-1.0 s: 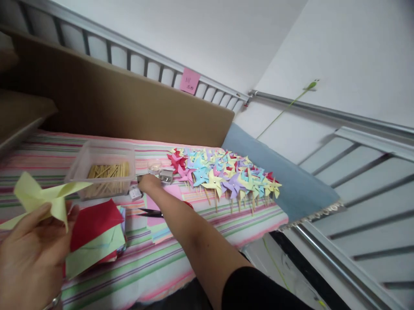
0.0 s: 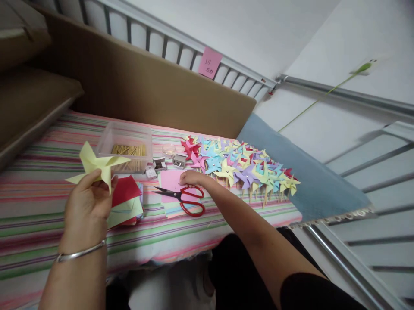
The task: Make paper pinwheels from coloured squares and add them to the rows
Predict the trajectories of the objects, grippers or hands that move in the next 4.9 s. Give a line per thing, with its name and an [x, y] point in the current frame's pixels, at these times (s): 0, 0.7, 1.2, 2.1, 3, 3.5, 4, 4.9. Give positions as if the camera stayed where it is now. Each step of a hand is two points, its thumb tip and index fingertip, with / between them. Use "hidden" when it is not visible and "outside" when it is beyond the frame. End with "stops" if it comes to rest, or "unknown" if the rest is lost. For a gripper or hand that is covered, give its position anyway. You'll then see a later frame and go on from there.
yellow paper pinwheel: [98, 166] [97, 166] [104, 165] [107, 164] [111, 165] [113, 165] [140, 167] [189, 179]
small metal thumbtack: hidden hidden hidden hidden hidden [170, 183] [177, 179] [192, 178]
left hand: [105, 173]/[97, 165] [104, 173]/[97, 164] [110, 171]/[104, 162] [113, 171]/[105, 163] [116, 171]/[108, 162] [117, 171]/[109, 163] [146, 168]/[140, 168] [195, 177]/[191, 173]
right hand: [179, 185]/[180, 185] [183, 183]/[179, 183] [184, 183]/[181, 181] [178, 185]/[177, 186] [173, 185]/[169, 187] [175, 187]/[171, 188] [180, 179]/[176, 182] [193, 179]/[191, 180]

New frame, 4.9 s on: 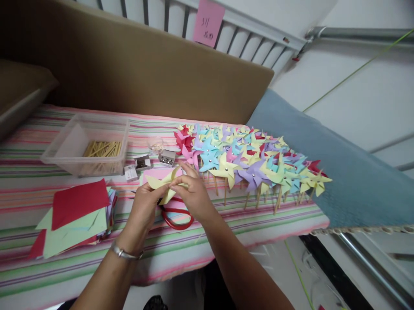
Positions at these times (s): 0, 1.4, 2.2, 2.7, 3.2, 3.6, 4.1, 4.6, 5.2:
left hand: [173, 183]/[170, 177] [169, 185]/[168, 179] [171, 188]/[168, 186] [171, 189]/[168, 188] [171, 188]/[167, 188] [171, 188]/[167, 188] [169, 188]/[166, 186] [172, 187]/[168, 184] [172, 188]/[170, 184]

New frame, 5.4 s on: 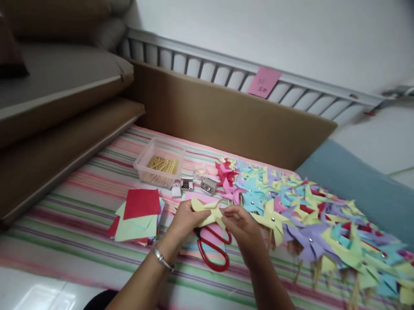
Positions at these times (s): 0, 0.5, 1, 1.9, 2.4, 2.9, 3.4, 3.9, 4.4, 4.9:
yellow paper pinwheel: [210, 212] [164, 193] [144, 189] [222, 223] [222, 217] [220, 219] stops
left hand: [215, 211]/[211, 207] [165, 197]/[170, 190] [143, 189]/[153, 185] [226, 226]/[226, 224] [224, 217]/[223, 215] [220, 216]/[222, 214] [219, 216]/[223, 215] stops
right hand: [222, 216]/[225, 213] [163, 159]/[158, 160] [146, 160]/[147, 160] [231, 212]/[229, 215] [229, 215]/[225, 215] [227, 215]/[224, 215] [226, 215]/[224, 216] [225, 216]/[225, 215] [227, 218]/[224, 216] [227, 220]/[225, 216]

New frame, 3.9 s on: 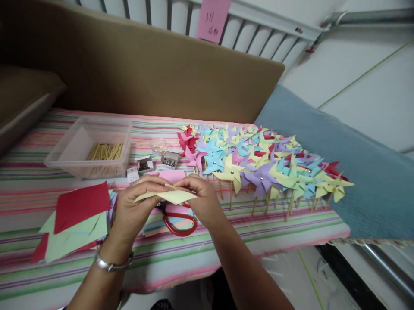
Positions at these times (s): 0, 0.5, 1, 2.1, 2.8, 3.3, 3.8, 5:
yellow paper pinwheel: [168, 196] [169, 195] [169, 195] [169, 194] [167, 194] [168, 193] [169, 194] [177, 192]
right hand: [175, 188]/[172, 189] [177, 190]/[172, 189] [178, 191]/[173, 189] [177, 191]/[169, 187] [174, 190]/[168, 189] [175, 188]/[169, 187] [175, 190]/[168, 188] [176, 189]/[172, 198]

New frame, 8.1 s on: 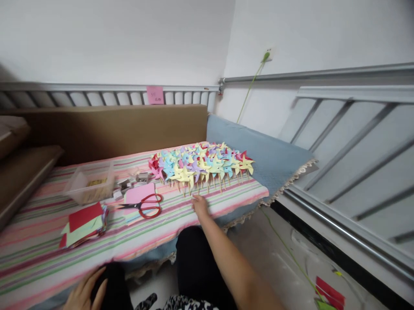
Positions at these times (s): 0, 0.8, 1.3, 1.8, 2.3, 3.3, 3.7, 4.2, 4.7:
red-handled scissors: [138, 205] [139, 206] [139, 206] [140, 207] [141, 208] [154, 275] [164, 294] [169, 295] [165, 290]
red paper square: [85, 215] [85, 215] [91, 215] [90, 215] [92, 214] [53, 274] [70, 272] [85, 273] [83, 278]
left hand: [105, 283]/[105, 268] [94, 280]/[95, 278] [94, 223]/[89, 214] [88, 225]/[85, 219] [90, 219]/[92, 218] [43, 276]/[49, 270] [63, 273]/[70, 263] [82, 272]/[88, 269] [84, 275]/[89, 271]
right hand: [191, 197]/[192, 196] [140, 210]/[137, 210] [144, 206]/[140, 207] [149, 211]/[145, 203] [150, 210]/[142, 204] [141, 308]/[135, 289] outside outside outside

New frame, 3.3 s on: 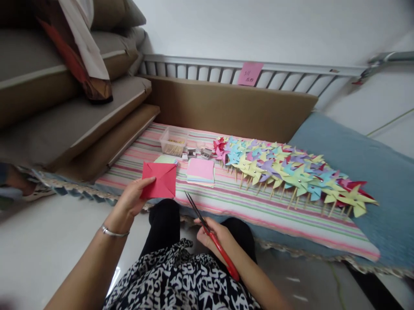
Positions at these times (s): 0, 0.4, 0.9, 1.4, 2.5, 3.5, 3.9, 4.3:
red-handled scissors: [204, 225] [213, 241] [217, 245] [215, 241] [217, 239] [215, 237] [214, 237] [220, 241]
red paper square: [159, 181] [170, 186] [180, 192] [178, 193] [185, 195] [184, 196] [184, 195] [178, 188]
left hand: [156, 179]/[157, 178] [167, 183]/[169, 180] [178, 189]/[179, 190] [179, 191]/[180, 191] [184, 194]/[185, 191] [184, 195]/[185, 192] [184, 194]/[185, 192] [180, 189]/[179, 187]
right hand: [197, 236]/[193, 223] [208, 256]/[207, 253] [211, 258]/[209, 254] [207, 253]/[207, 250] [213, 255]/[212, 255] [208, 252]/[209, 251] [208, 250]/[209, 251] [226, 259]/[215, 249]

